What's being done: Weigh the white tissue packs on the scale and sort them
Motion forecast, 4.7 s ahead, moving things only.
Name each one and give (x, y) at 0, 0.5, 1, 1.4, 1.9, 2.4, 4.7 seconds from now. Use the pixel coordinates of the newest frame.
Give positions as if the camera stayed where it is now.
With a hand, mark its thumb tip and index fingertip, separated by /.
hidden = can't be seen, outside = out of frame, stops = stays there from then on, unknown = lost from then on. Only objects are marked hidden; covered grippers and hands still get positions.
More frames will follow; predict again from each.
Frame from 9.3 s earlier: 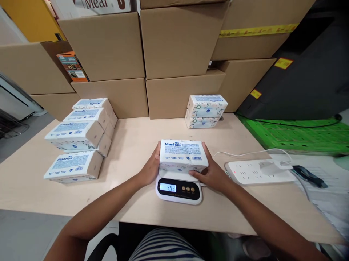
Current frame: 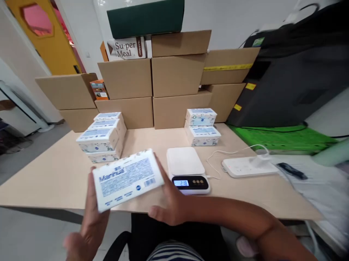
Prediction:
white Manhua tissue pack: (128, 179) (193, 147) (188, 148) (189, 149) (190, 154) (188, 152) (206, 122)
left hand: (79, 221)/(94, 172) (142, 145)/(146, 140) (166, 148)/(172, 145) (170, 152)/(172, 159) (170, 151)/(169, 157) (169, 150)/(170, 154) unknown
right hand: (146, 225)/(159, 156) (232, 152)/(222, 138) (196, 151)/(199, 136) (197, 159)/(202, 140) (193, 162)/(203, 141) (192, 162)/(202, 140) (208, 128)/(212, 117)

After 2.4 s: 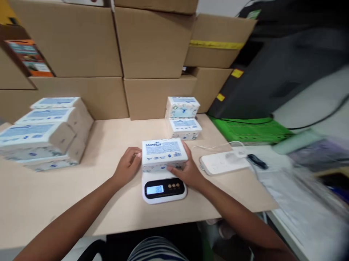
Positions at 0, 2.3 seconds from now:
white Manhua tissue pack: (164, 154) (186, 117)
right hand: (168, 167)/(180, 138) (187, 123)/(193, 111)

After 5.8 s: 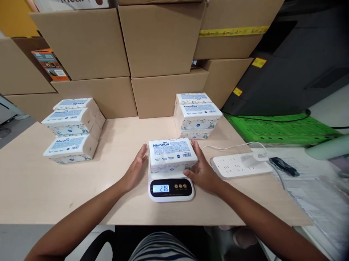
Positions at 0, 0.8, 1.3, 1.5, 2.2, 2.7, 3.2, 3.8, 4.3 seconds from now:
white Manhua tissue pack: (172, 154) (173, 154) (173, 154) (173, 154) (173, 154) (173, 154) (200, 136) (200, 137) (197, 139)
left hand: (137, 155)/(144, 143) (114, 144)/(118, 134) (113, 146)/(119, 134) (113, 147)/(119, 135) (117, 149)/(122, 135) (117, 145)/(116, 135) (185, 138)/(169, 120) (204, 133)/(187, 123) (197, 135)/(184, 123)
right hand: (182, 171)/(194, 140) (230, 149)/(222, 130) (239, 147)/(226, 130) (239, 146)/(226, 131) (239, 147)/(227, 131) (241, 148)/(224, 136) (254, 152)/(223, 121) (209, 134)/(208, 128) (206, 135)/(205, 129)

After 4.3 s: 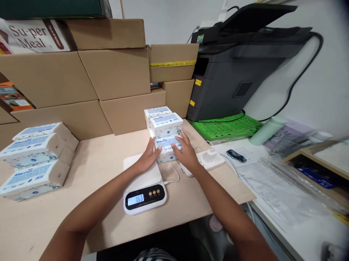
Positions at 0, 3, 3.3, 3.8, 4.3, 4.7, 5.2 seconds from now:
white Manhua tissue pack: (168, 148) (175, 151) stops
white Manhua tissue pack: (34, 181) (137, 173) (138, 166) (142, 166) stops
left hand: (163, 145)/(155, 136) (107, 172)/(131, 156) unknown
right hand: (172, 144)/(173, 138) (156, 161)/(149, 150) (152, 172)/(153, 160) (157, 171)/(157, 160) (158, 171)/(158, 159) (159, 169)/(158, 159) (164, 168)/(160, 159)

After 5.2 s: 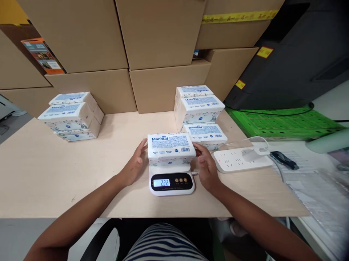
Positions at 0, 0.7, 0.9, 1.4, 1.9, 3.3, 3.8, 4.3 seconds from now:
white Manhua tissue pack: (171, 149) (170, 148) (170, 148) (171, 147) (206, 122) (206, 126) stops
white Manhua tissue pack: (65, 117) (65, 117) (65, 117) (65, 117) (65, 117) (69, 123) (133, 139) (165, 154)
right hand: (197, 156)/(190, 144) (202, 156)/(192, 142) (217, 154)/(222, 134) (179, 171)/(195, 142) (211, 129)/(227, 114) (53, 120)/(74, 110) (153, 178)/(148, 135) (178, 166)/(176, 154)

